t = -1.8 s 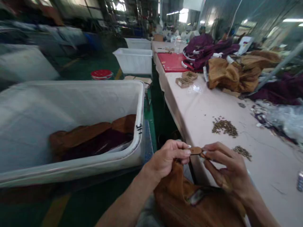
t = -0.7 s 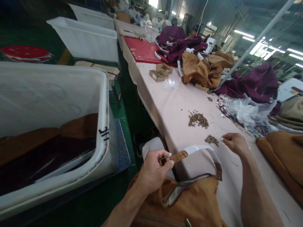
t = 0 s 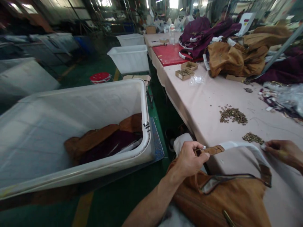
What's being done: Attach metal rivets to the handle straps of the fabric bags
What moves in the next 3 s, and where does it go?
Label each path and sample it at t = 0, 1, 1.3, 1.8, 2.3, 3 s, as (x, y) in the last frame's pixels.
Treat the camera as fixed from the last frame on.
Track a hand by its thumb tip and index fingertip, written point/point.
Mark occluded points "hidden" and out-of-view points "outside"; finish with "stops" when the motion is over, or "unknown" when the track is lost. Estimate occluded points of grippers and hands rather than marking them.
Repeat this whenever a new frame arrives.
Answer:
brown fabric bag with white-wrapped strap: (223, 199) (222, 205) (223, 206) (225, 207) (228, 207) (228, 200)
left hand: (209, 156)/(206, 152) (212, 162)/(209, 158) (211, 163)/(210, 161) (212, 167)/(212, 161) (214, 169)/(213, 160) (205, 155)/(202, 147)
right hand: (265, 147)/(269, 149) (221, 160)/(213, 157) (222, 162)/(216, 161) (219, 162)/(221, 161) (223, 167)/(218, 166) (244, 148)/(234, 139)

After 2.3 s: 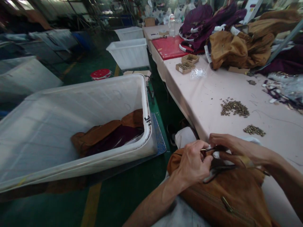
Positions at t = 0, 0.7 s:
brown fabric bag with white-wrapped strap: (223, 192) (223, 185)
left hand: (211, 159)/(210, 151) (202, 145)/(200, 138)
right hand: (219, 156)/(215, 155) (241, 138)/(232, 130)

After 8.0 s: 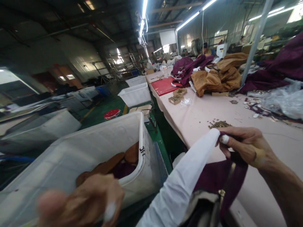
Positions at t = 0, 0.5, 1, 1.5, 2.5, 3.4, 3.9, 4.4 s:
purple fabric bag with white-wrapped strap: (213, 192) (177, 212) (175, 202) (174, 203) (187, 192) (186, 185) (185, 191) (169, 207)
right hand: (221, 140)/(213, 133) (203, 160)/(198, 154) (205, 158)/(203, 160) (211, 161)/(203, 160) (209, 159)/(205, 157) (217, 133)/(222, 134) (225, 136)/(225, 136) (232, 142)/(233, 142)

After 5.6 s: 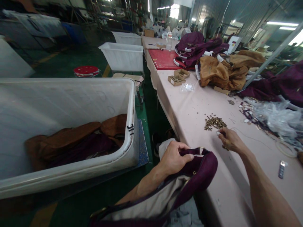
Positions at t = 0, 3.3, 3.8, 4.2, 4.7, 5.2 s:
purple fabric bag with white-wrapped strap: (168, 195) hidden (187, 147) (189, 151) (163, 208) (158, 211)
right hand: (219, 136)/(218, 136) (212, 131)/(214, 130) (196, 143)/(197, 140) (194, 142)/(193, 139) (201, 149)/(196, 148) (195, 158)/(190, 158)

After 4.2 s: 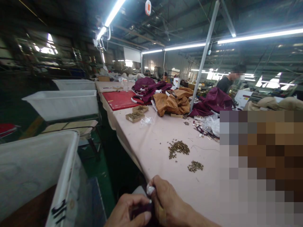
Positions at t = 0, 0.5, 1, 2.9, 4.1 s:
purple fabric bag with white-wrapped strap: (144, 216) outside outside (141, 221) outside
right hand: (150, 197)/(148, 194) (157, 204)/(152, 205) (152, 223)/(146, 226) (155, 213)/(149, 204) (200, 176)/(200, 178)

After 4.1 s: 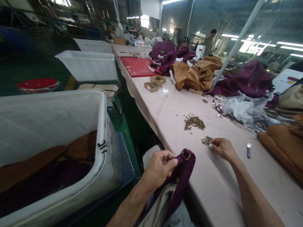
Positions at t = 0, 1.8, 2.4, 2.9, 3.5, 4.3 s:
purple fabric bag with white-wrapped strap: (170, 195) (182, 166) outside outside outside outside
left hand: (180, 161)/(177, 164) (183, 160)/(181, 160) (181, 170)/(181, 169) (184, 172)/(183, 173) (191, 178)/(192, 173) (192, 180)/(190, 165)
right hand: (213, 145)/(212, 147) (209, 142)/(207, 142) (192, 165)/(189, 165) (191, 167)/(187, 168) (198, 170)/(200, 173) (196, 171)/(193, 165)

